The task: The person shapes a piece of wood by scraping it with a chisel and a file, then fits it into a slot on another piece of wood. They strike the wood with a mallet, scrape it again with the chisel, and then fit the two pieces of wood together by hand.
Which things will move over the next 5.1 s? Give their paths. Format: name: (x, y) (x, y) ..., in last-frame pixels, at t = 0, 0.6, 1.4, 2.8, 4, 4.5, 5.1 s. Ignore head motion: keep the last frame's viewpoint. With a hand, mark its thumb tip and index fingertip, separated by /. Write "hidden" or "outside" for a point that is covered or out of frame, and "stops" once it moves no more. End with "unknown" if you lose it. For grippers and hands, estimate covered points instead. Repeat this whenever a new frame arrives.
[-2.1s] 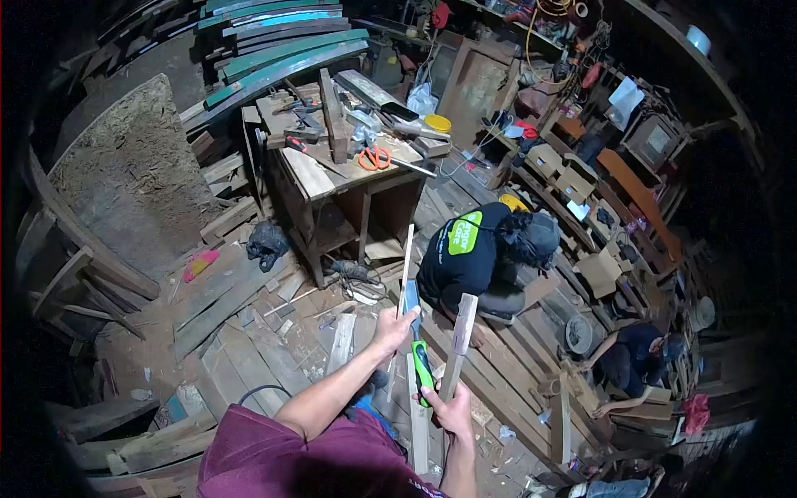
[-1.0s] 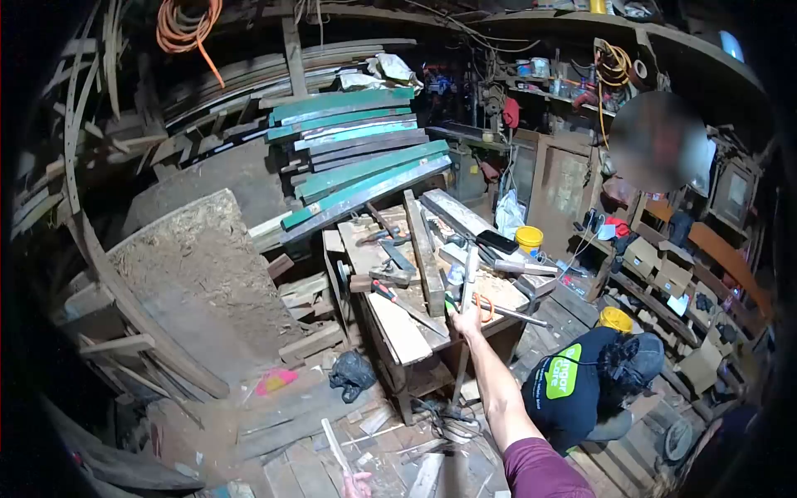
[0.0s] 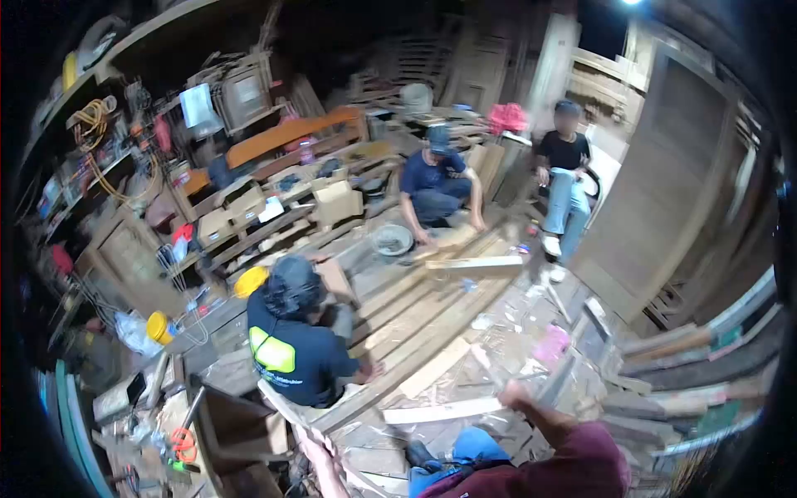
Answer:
thin pale notched wooden strip: (303, 430) (507, 363) (539, 386) (481, 398) (474, 425) (481, 417) (468, 421)
long dark flat file: (494, 373) (581, 450) (577, 414) (508, 396) (538, 441) (562, 431) (540, 423)
left hand: (294, 432)/(316, 441) (505, 383)/(503, 390) (533, 397)/(527, 401) (483, 399)/(486, 401) (476, 424)/(473, 425) (482, 418)/(480, 425) (470, 420)/(470, 421)
right hand: (495, 401)/(503, 399) (571, 461)/(570, 466) (572, 430)/(571, 431) (511, 405)/(506, 411) (535, 450)/(540, 452) (560, 437)/(553, 439) (534, 427)/(540, 427)

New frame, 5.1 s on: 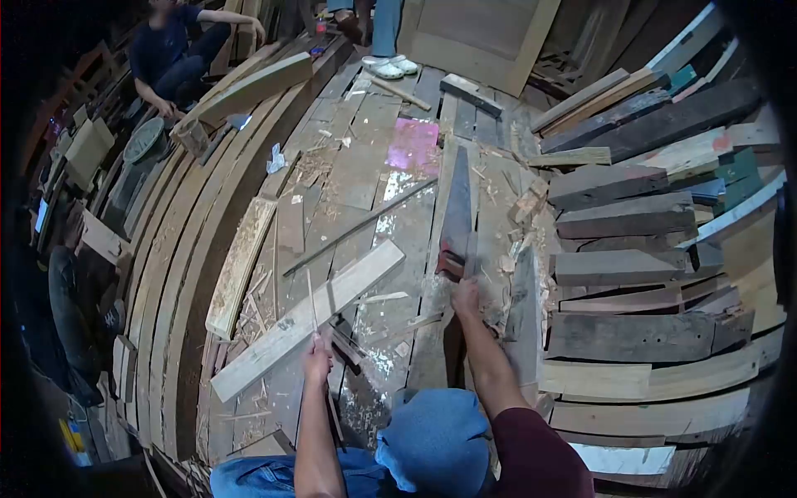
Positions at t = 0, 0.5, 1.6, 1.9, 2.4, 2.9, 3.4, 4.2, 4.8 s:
thin pale notched wooden strip: (316, 336) (316, 339) (323, 339) (321, 312) (257, 290) (271, 336) (290, 350) (311, 355) (310, 358)
long dark flat file: (470, 268) (529, 298) (507, 343) (499, 331) (434, 324) (436, 334) (397, 342) (325, 355) (320, 352)
left hand: (318, 334)/(324, 333) (317, 338)/(320, 338) (322, 332)/(333, 337) (320, 314)/(332, 322) (272, 293)/(255, 294) (283, 367)/(262, 346) (301, 360)/(285, 344) (314, 360)/(307, 365) (313, 359)/(309, 365)
right hand: (461, 281)/(473, 276) (510, 308)/(521, 311) (489, 353)/(490, 365) (477, 351)/(479, 357) (425, 345)/(423, 353) (435, 355)/(434, 361) (398, 362)/(401, 371) (349, 375)/(337, 357) (348, 373)/(332, 357)

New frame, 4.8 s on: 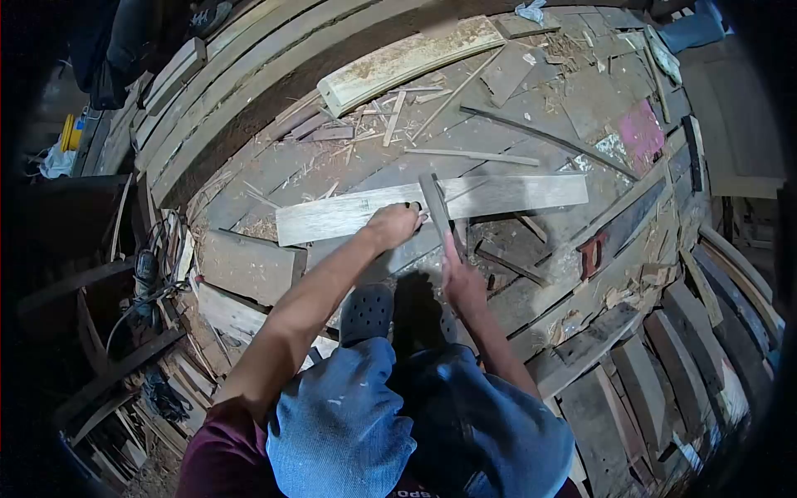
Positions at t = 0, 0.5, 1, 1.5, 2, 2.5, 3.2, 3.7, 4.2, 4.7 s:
right hand: (449, 267)/(451, 238) (446, 269)/(451, 241) (446, 264)/(452, 235) (449, 267)/(454, 238) (447, 259)/(451, 230) (447, 261)/(453, 231) (446, 259)/(451, 230) (449, 265)/(457, 236) (447, 270)/(456, 240) (447, 249)/(452, 220)

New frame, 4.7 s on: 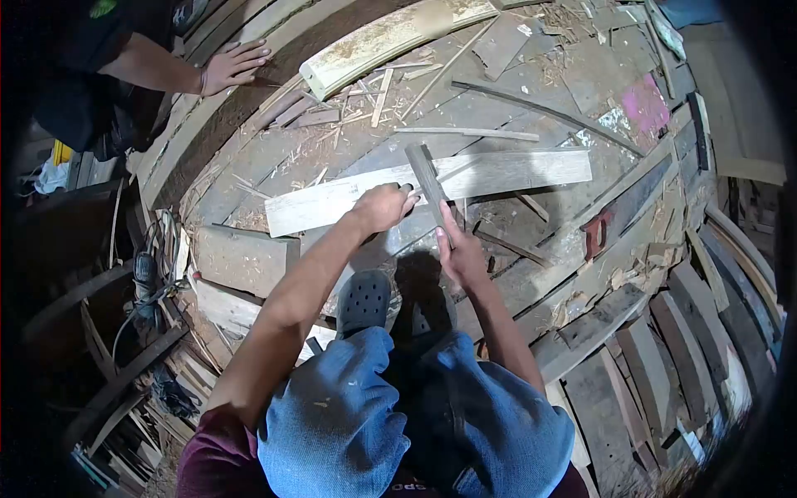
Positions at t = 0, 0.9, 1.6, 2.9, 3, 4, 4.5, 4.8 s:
thin pale notched wooden strip: (413, 193) (412, 198) (432, 163) hidden hidden (455, 184) (423, 177) (410, 184)
long dark flat file: (433, 193) (431, 211) (467, 259) hidden hidden (487, 237) (451, 217) (449, 202)
left hand: (416, 200)/(402, 198) (414, 204)/(402, 199) (433, 177)/(425, 164) unknown
right hand: (441, 234)/(446, 203) (442, 254)/(444, 223) (468, 290)/(483, 270) unknown

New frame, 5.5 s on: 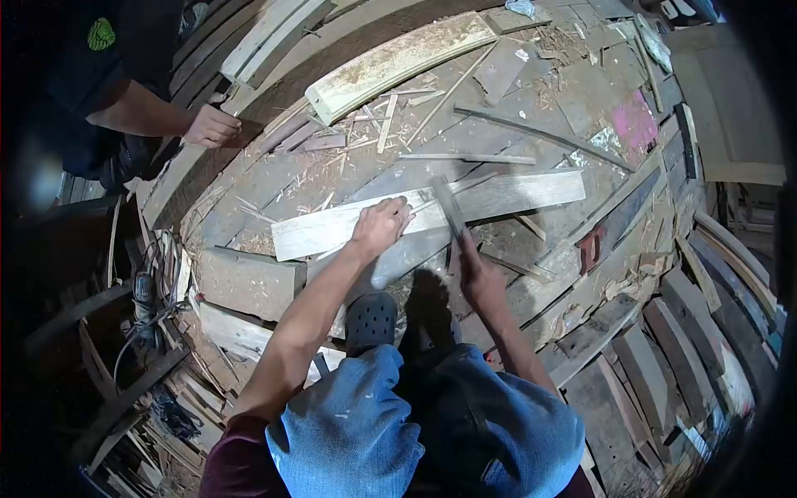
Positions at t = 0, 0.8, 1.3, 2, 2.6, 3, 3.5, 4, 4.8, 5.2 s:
right hand: (462, 265)/(464, 233) (462, 262)/(464, 232) (454, 266)/(459, 236) (462, 264)/(461, 233) (477, 261)/(467, 227) (480, 262)/(465, 227) (477, 263)/(463, 227) (476, 268)/(464, 233) (472, 270)/(463, 234) (469, 268)/(462, 233)

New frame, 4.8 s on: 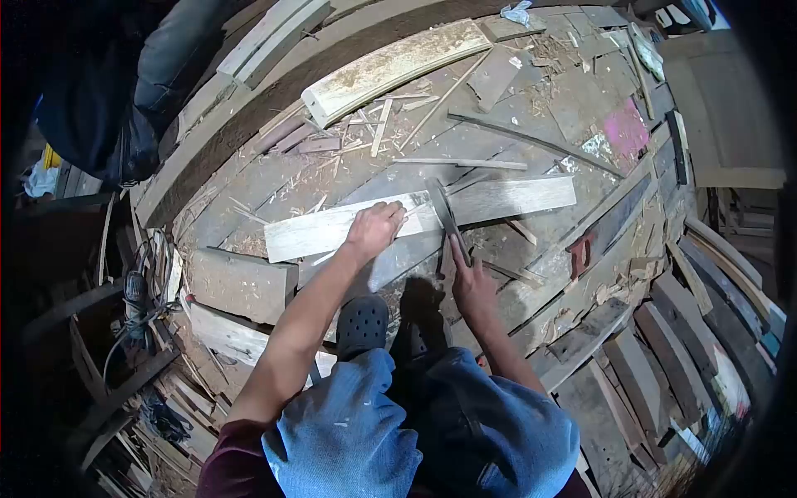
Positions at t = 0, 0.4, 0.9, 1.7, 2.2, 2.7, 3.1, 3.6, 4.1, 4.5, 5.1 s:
thin pale notched wooden strip: (410, 212) (410, 213) (409, 213) (415, 208) (486, 188) outside outside outside outside (606, 36) (606, 71)
long dark flat file: (451, 224) (448, 221) (442, 210) (471, 251) (546, 285) (617, 294) hidden (731, 133) (686, 233) (696, 302) (697, 287)
left hand: (403, 221)/(402, 213) (401, 223)/(402, 214) (403, 220)/(401, 213) (403, 218)/(399, 212) (448, 224)/(455, 209) (584, 67)/(565, 64) (651, 49)/outside outside (653, 28)/(587, 59) (577, 22)/(502, 120) (582, 81)/(529, 113)
right hand: (464, 273)/(455, 237) (461, 271)/(454, 236) (459, 264)/(451, 227) (467, 294)/(496, 265) (520, 311)/(543, 298) (584, 322)/(595, 313) (772, 240)/(754, 169) (690, 286)/(690, 233) (683, 293)/(669, 192) (715, 333)/(701, 208) (714, 307)/(693, 246)

